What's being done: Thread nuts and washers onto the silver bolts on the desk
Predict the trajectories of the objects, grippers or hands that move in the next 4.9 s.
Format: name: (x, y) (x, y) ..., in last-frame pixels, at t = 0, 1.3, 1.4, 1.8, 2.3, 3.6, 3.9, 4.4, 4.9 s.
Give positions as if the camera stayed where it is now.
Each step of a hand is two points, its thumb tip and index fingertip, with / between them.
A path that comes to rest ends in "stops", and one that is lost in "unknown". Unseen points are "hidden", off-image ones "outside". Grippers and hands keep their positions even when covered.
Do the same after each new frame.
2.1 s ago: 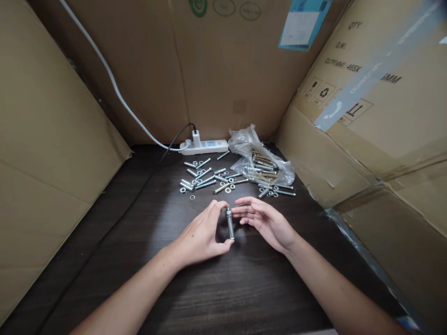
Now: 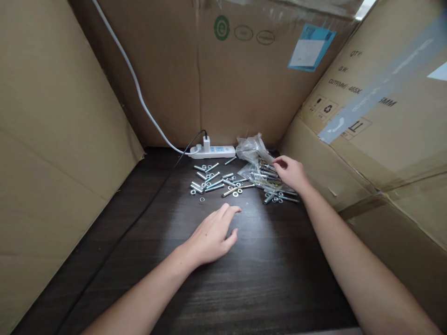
silver threaded bolt: (270, 197) (269, 194) (268, 197) (273, 193) (269, 197) (238, 211) stops
silver anchor sleeve: hidden (271, 202) (271, 203) (247, 205) (227, 202) hidden hidden (231, 219) hidden
left hand: (235, 230)/(243, 214) (235, 223)/(241, 226) (235, 224)/(241, 226) (234, 225)/(241, 226) (226, 221)/(234, 212) (233, 214)/(234, 213) (234, 213)/(235, 211) (232, 206)/(232, 208) (238, 213)/(239, 213)
right hand: (276, 164)/(272, 164) (274, 198)/(271, 195) (273, 201)/(269, 198) (280, 199)/(278, 197) (269, 202)/(268, 201) (251, 216)/(238, 207) (247, 217)/(236, 209) (268, 208)/(262, 206) (270, 211)/(263, 207)

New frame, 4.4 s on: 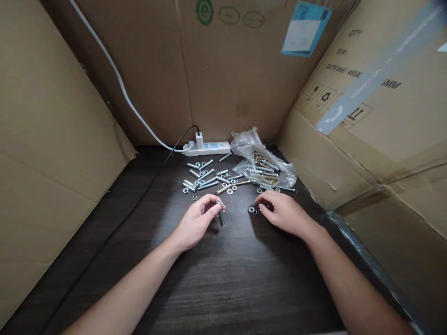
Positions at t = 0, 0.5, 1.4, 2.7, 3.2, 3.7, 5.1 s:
silver threaded bolt: (221, 213) (224, 212) (230, 217) (226, 212) (229, 219) (229, 218) (225, 217)
silver hex nut: (251, 209) (251, 209) hidden (249, 211) (239, 214) (236, 217) (232, 215)
thin silver washer: (256, 211) (256, 211) (240, 218) hidden hidden hidden hidden
left hand: (222, 205)/(223, 207) (228, 212)/(230, 212) (231, 219)/(234, 221) (227, 212)/(229, 219) (231, 219)/(234, 226) (229, 216)/(235, 220) (232, 218)/(231, 217)
right hand: (262, 206)/(256, 204) (264, 209)/(258, 205) (244, 219)/(246, 220) (258, 215)/(256, 213) (245, 216)/(241, 218) (243, 218)/(240, 217) (239, 222)/(231, 212)

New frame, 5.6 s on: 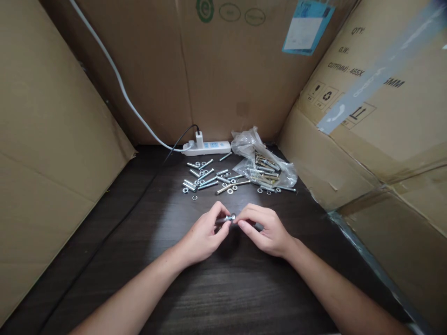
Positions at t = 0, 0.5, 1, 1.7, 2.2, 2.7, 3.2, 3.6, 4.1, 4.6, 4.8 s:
silver threaded bolt: (225, 220) (224, 216) (225, 220) (223, 216) (220, 213) (217, 210) stops
silver anchor sleeve: (220, 221) (219, 218) (220, 221) (220, 217) (217, 214) (214, 211) stops
silver hex nut: (233, 218) (233, 216) (233, 219) (229, 216) (227, 212) (223, 208) stops
left hand: (232, 223)/(231, 221) (229, 219)/(229, 217) (231, 225)/(231, 222) (227, 221)/(228, 220) (221, 217)/(225, 215) (221, 212)/(224, 210) stops
right hand: (241, 224)/(235, 226) (240, 224)/(234, 221) (238, 227)/(232, 218) (237, 221)/(228, 214) (236, 218)/(228, 209) (228, 212)/(222, 206) (228, 212)/(228, 211) (229, 214)/(225, 208) (230, 215)/(224, 208) (230, 214)/(226, 212) (231, 214)/(225, 204)

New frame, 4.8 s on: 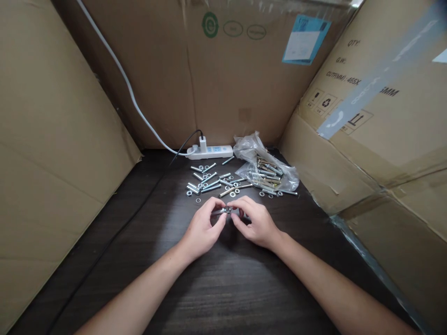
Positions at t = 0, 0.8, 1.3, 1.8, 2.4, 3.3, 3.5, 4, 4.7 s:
silver threaded bolt: (221, 212) (223, 214) (224, 215) (224, 216) (224, 216) (225, 215) (224, 215) (225, 216) (280, 170)
silver anchor sleeve: (217, 213) (221, 215) (222, 216) (222, 217) (223, 216) (222, 215) (222, 216) (223, 216) (283, 171)
silver hex nut: (229, 210) (230, 212) (231, 214) (231, 214) (230, 214) (231, 214) (229, 214) (230, 215) (274, 168)
left hand: (226, 214)/(227, 210) (226, 218)/(230, 215) (227, 219)/(232, 217) (227, 219)/(232, 217) (227, 219)/(232, 217) (227, 219)/(230, 215) (227, 220)/(231, 217) (227, 222)/(232, 217) (229, 222)/(230, 227)
right hand: (234, 216)/(228, 206) (233, 217)/(230, 215) (233, 219)/(229, 216) (233, 217)/(230, 218) (232, 215)/(233, 223) (231, 217)/(230, 215) (232, 216)/(231, 219) (231, 217)/(231, 219) (273, 171)/(275, 170)

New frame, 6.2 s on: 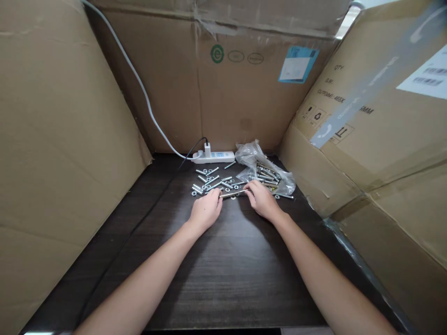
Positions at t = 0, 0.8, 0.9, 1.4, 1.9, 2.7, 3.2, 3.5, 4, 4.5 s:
gold anchor bolt: (231, 195) (227, 200) (229, 200) (216, 201) (211, 206) (222, 204) (222, 206) (222, 207) hidden hidden
left hand: (222, 199)/(222, 199) (227, 203)/(229, 203) (226, 201)/(229, 202) (215, 191)/(213, 195) (217, 193)/(215, 197) (226, 201)/(222, 205) (226, 200)/(222, 205) (227, 202)/(223, 205) (228, 202)/(225, 205) (224, 203)/(224, 204)
right hand: (246, 192)/(243, 192) (236, 199)/(228, 202) (237, 199)/(229, 202) (242, 198)/(236, 197) (239, 201)/(233, 195) (232, 205)/(233, 201) (233, 205)/(233, 201) (233, 205)/(233, 202) (233, 207)/(233, 203) (234, 205)/(235, 206)

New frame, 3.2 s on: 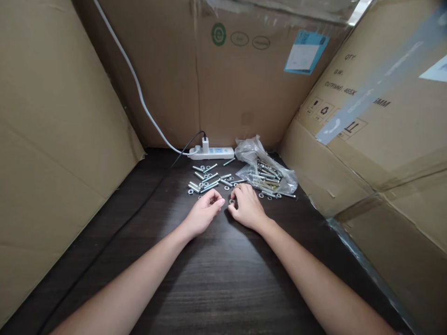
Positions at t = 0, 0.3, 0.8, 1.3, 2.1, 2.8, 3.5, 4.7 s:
right hand: (232, 204)/(232, 200) (232, 204)/(233, 201) (232, 206)/(232, 202) (234, 205)/(236, 206) (229, 207)/(228, 207) (234, 209)/(231, 207) (232, 218)/(232, 214) (234, 222)/(234, 218)

